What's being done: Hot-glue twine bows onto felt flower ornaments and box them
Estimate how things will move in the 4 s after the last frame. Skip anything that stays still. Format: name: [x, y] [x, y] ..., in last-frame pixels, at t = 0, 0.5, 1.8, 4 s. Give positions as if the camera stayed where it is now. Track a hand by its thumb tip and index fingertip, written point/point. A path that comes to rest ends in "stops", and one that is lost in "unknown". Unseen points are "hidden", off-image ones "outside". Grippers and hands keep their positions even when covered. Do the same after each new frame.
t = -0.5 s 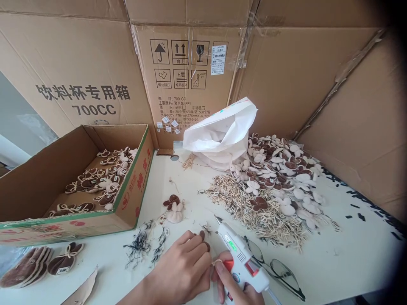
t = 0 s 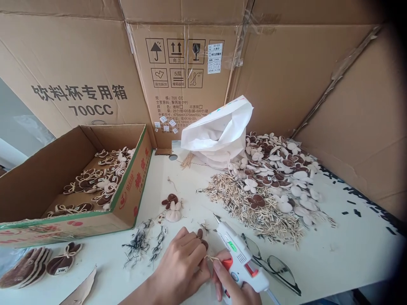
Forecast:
beige twine bow: [212, 258] [216, 248] [212, 258] [211, 258]
left hand: [205, 252]/[200, 270] [185, 232]/[183, 248] [207, 261]/[206, 266] [206, 258]/[201, 274]
right hand: [214, 256]/[216, 274] [222, 249]/[224, 269] [213, 257]/[213, 269] [214, 262]/[214, 274]

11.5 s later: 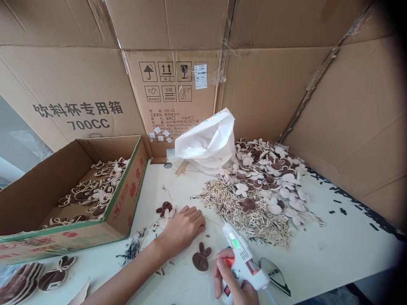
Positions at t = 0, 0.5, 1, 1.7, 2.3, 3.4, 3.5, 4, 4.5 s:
small black clip: [197, 230] [190, 234] [188, 239] [166, 210] [183, 228] stops
left hand: [203, 225]/[201, 230] [188, 233]/[191, 232] [188, 236]/[188, 242] [167, 215]/[168, 208] [169, 221]/[176, 221] [173, 256]/[168, 252] [175, 262]/[168, 261] [171, 237]/[167, 246] [166, 235]/[176, 236]

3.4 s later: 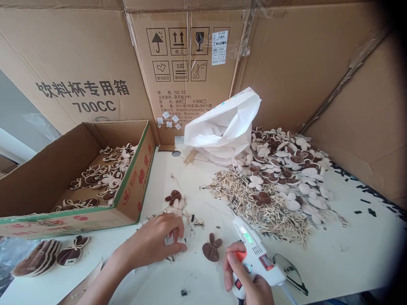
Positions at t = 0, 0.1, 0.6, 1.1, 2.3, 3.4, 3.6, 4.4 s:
left hand: [183, 244]/[178, 240] [184, 250]/[178, 248] [180, 226]/[176, 235] [176, 224]/[185, 225] [179, 247]/[185, 248] [195, 245]/[196, 249] [195, 241]/[202, 241] [201, 243]/[197, 248]

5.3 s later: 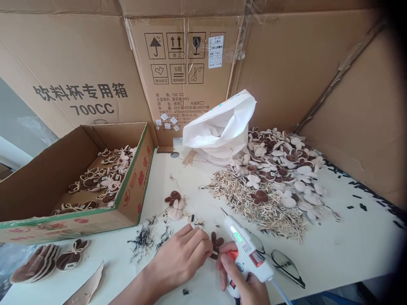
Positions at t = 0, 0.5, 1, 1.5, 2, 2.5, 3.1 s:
left hand: [206, 248]/[209, 254] [208, 254]/[214, 259] [207, 248]/[211, 254] [213, 257]/[212, 259] [198, 229]/[198, 233] [194, 234]/[201, 241] [195, 233]/[201, 241]
right hand: [225, 250]/[222, 253] [224, 250]/[222, 253] [222, 250]/[223, 251] [221, 252]/[221, 252] [229, 245]/[229, 243] [228, 245]/[228, 242] [221, 250]/[218, 254]

